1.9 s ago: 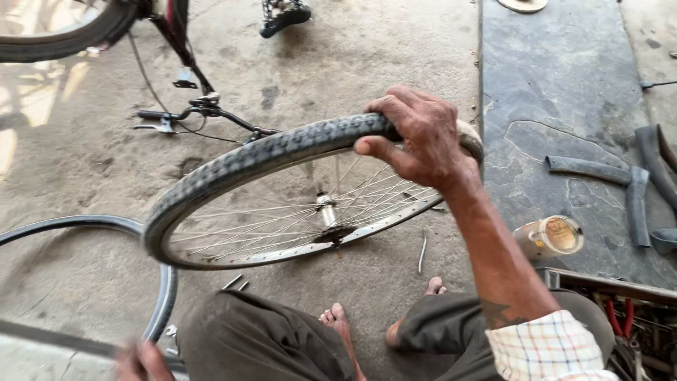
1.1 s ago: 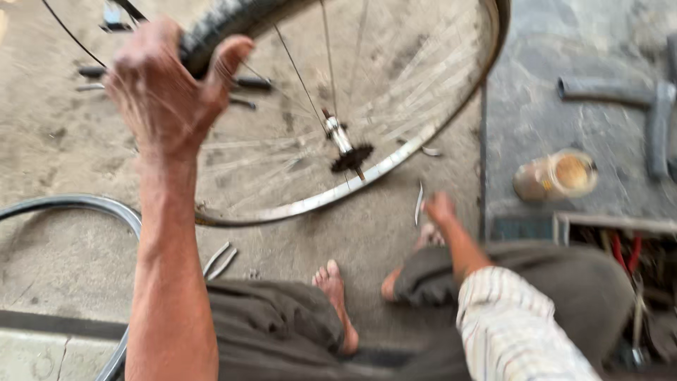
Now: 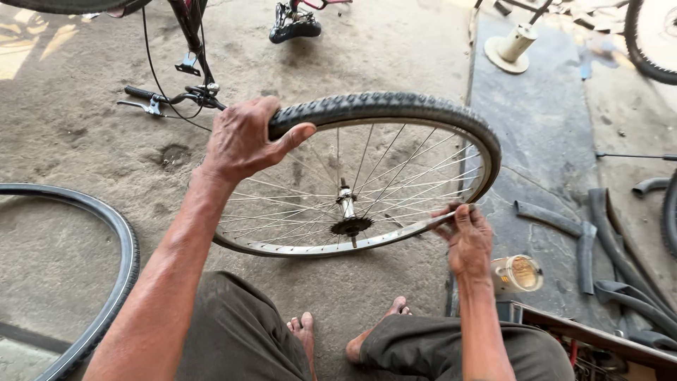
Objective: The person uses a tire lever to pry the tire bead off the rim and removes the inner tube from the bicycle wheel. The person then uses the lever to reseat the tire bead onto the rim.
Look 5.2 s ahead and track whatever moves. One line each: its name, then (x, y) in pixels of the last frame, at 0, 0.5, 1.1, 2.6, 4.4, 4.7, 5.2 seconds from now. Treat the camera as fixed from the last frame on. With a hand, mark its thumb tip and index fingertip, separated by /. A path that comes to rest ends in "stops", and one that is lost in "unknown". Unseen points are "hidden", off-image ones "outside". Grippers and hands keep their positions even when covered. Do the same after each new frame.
bicycle wheel with knobby tire: (347, 182) (339, 192) (349, 188) (362, 184) hidden (350, 150) (350, 171)
metal tire lever with flat tip: (449, 216) (372, 322) (478, 160) (409, 163) hidden (411, 63) (437, 110)
slim metal tire lever: hidden hidden hidden hidden (414, 272) (507, 198) (506, 134)
left hand: (308, 135)/(273, 131) (432, 134)/(375, 125) (436, 144)/(375, 150) (419, 126)/(378, 118) unknown
right hand: (453, 213)/(446, 216) (374, 327)/(367, 319) (496, 167)/(487, 170) (396, 161)/(398, 159) (411, 277)/(410, 280) (497, 204)/(491, 207) (526, 141)/(513, 133)

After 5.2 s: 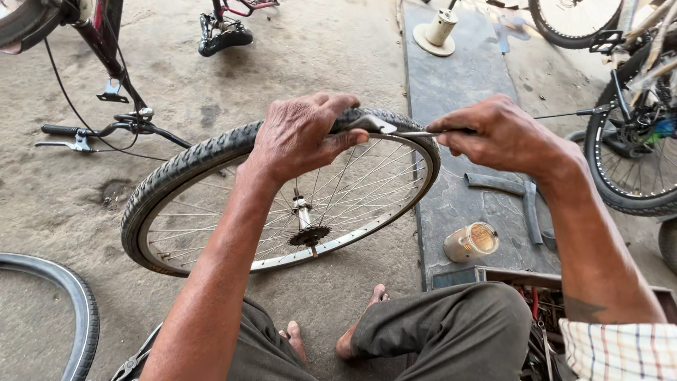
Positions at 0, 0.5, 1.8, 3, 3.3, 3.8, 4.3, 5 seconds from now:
bicycle wheel with knobby tire: (290, 197) (293, 202) (297, 187) (350, 178) (352, 177) (339, 169) (332, 167) (323, 188)
metal tire lever with flat tip: (360, 124) (383, 150) (386, 109) (397, 95) (370, 89) (292, 81) (301, 114) (310, 150)
slim metal tire lever: (428, 133) (418, 136) (416, 144) (408, 156) (393, 156) (351, 141) (350, 128) (361, 167)
left hand: (368, 139)/(352, 102) (370, 158)/(366, 139) (368, 138)/(360, 125) (381, 104)/(378, 116) outside/(377, 39) (287, 84)/(273, 90) (300, 91)/(293, 99) (333, 141)/(326, 153)
right hand: (445, 138)/(434, 132) (438, 138)/(430, 139) (419, 156)/(431, 173) (389, 150)/(385, 154) (380, 151)/(379, 148) (339, 138)/(344, 132) (341, 127)/(344, 124) (339, 162)/(345, 160)

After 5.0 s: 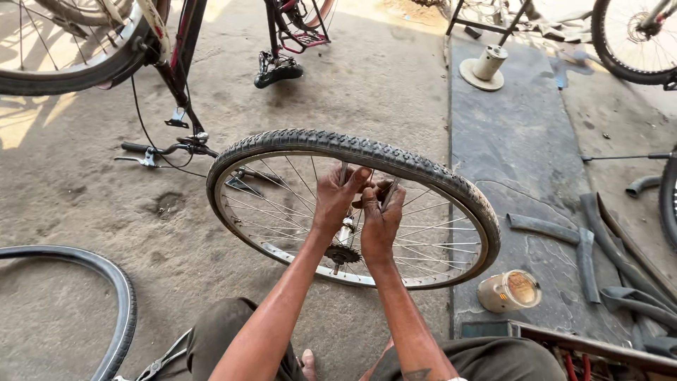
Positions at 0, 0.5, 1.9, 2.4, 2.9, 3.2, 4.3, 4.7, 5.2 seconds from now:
bicycle wheel with knobby tire: (351, 212) (311, 206) (320, 196) (306, 199) (297, 218) (309, 220) (316, 196) (319, 202) (318, 237)
metal tire lever with flat tip: (343, 176) (317, 163) (357, 165) (330, 183) (340, 240) (357, 245) (355, 200) (360, 210) hidden
slim metal tire lever: (389, 195) (361, 185) (465, 266) (460, 234) (481, 270) (494, 289) (502, 291) (497, 267) (503, 292)
left hand: (364, 169)/(358, 180) (341, 157)/(341, 167) (372, 163)/(371, 179) (351, 173)/(352, 191) (358, 223)/(353, 234) (375, 230)/(366, 242) (367, 187)/(363, 208) (369, 199)/(365, 219) (384, 248)/(372, 257)
right hand: (368, 188)/(374, 187) (340, 176)/(346, 170) (458, 271)/(454, 251) (486, 242)/(468, 235) (502, 275)/(490, 273) (512, 304)/(500, 296) (526, 317)/(508, 298) (529, 288)/(508, 259) (522, 306)/(525, 311)

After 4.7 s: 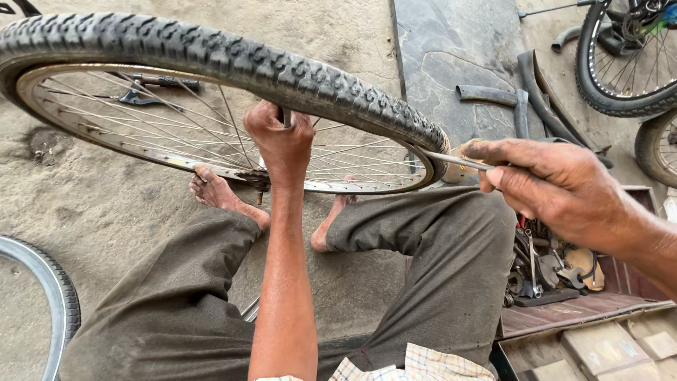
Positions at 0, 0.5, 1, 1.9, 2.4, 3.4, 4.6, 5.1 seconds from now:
bicycle wheel with knobby tire: (227, 114) (239, 163) (250, 194) (251, 152) (244, 124) (212, 125) (218, 128) (199, 120)
metal tire lever with flat tip: (287, 117) hidden hidden hidden (303, 96) (238, 97) hidden (252, 118)
slim metal tire lever: (460, 161) (461, 185) (472, 206) (457, 193) (416, 134) (414, 135) (426, 154) (407, 148)
left hand: (296, 100)/(295, 128) (326, 160)/(313, 172) (347, 180)/(329, 190) (350, 148)/(331, 165) (320, 87)/(311, 112) (252, 74)/(262, 101) (275, 119)/(246, 124) (257, 93)/(259, 119)
right hand: (497, 179)/(471, 149) (482, 196)/(482, 199) (493, 216)/(477, 201) (469, 204)/(452, 189) (396, 152)/(427, 115) (434, 148)/(417, 125) (440, 167)/(431, 163) (415, 156)/(404, 140)

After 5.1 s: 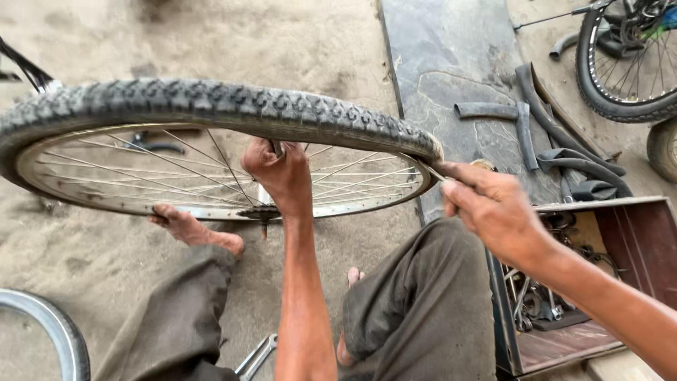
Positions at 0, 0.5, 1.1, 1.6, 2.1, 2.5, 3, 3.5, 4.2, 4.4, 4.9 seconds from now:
bicycle wheel with knobby tire: (227, 157) (239, 160) (228, 173) (237, 176) (235, 163) (224, 135) (223, 146) (220, 159) (211, 183) (220, 176) (222, 144)
metal tire lever with flat tip: (277, 148) (265, 142) (274, 178) (279, 161) (284, 144) (224, 91) (226, 104) (222, 140) (239, 142) (243, 142) (253, 143)
slim metal tire lever: (437, 175) (434, 213) (442, 182) (442, 189) (382, 172) (363, 141) (439, 174) (440, 181) (439, 193) (440, 204) (430, 174)
left hand: (281, 124)/(283, 149) (277, 121)/(288, 142) (291, 152)/(292, 174) (322, 162)/(312, 182) (289, 111)/(288, 140) (233, 72)/(248, 99) (237, 77)/(252, 110) (234, 109)/(248, 145) (247, 165)/(206, 169) (251, 162)/(222, 168) (267, 132)/(259, 142)
right hand: (447, 183)/(433, 166) (433, 229)/(426, 202) (471, 197)/(457, 191) (450, 200)/(437, 189) (356, 165)/(362, 149) (355, 168)/(346, 157) (447, 197)/(441, 167) (468, 187)/(445, 176) (452, 196)/(443, 199) (458, 211)/(441, 204) (432, 188)/(424, 167)

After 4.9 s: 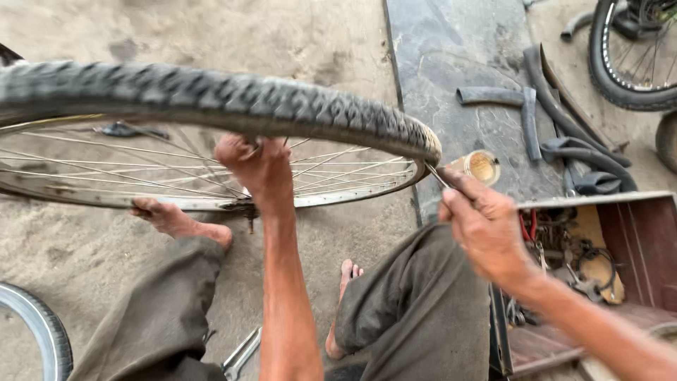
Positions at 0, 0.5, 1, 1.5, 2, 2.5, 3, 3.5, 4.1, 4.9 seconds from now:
bicycle wheel with knobby tire: (217, 146) (204, 134) (195, 127) (191, 136) (187, 123) (191, 105) (204, 100) (184, 106) (226, 118) (316, 158)
metal tire lever with flat tip: (251, 144) (211, 95) (193, 83) (179, 99) (145, 59) (169, 21) (166, 20) (183, 41) (214, 50) (383, 118)
slim metal tire lever: (439, 178) (371, 179) (426, 161) (418, 160) (381, 171) (410, 157) (412, 160) (398, 165) (294, 239) hidden
left hand: (265, 132)/(257, 143) (218, 73)/(235, 105) (201, 65)/(218, 87) (189, 76)/(208, 103) (157, 46)/(179, 83) (179, 11)/(197, 47) (180, 18)/(198, 61) (188, 25)/(209, 64) (220, 40)/(242, 82) (356, 137)/(345, 124)
right hand: (442, 193)/(433, 171) (375, 189)/(367, 173) (439, 174)/(432, 167) (424, 170)/(423, 178) (372, 182)/(366, 184) (428, 161)/(425, 160) (429, 166)/(427, 165) (404, 166)/(398, 165) (286, 252)/(286, 254) (367, 125)/(364, 123)

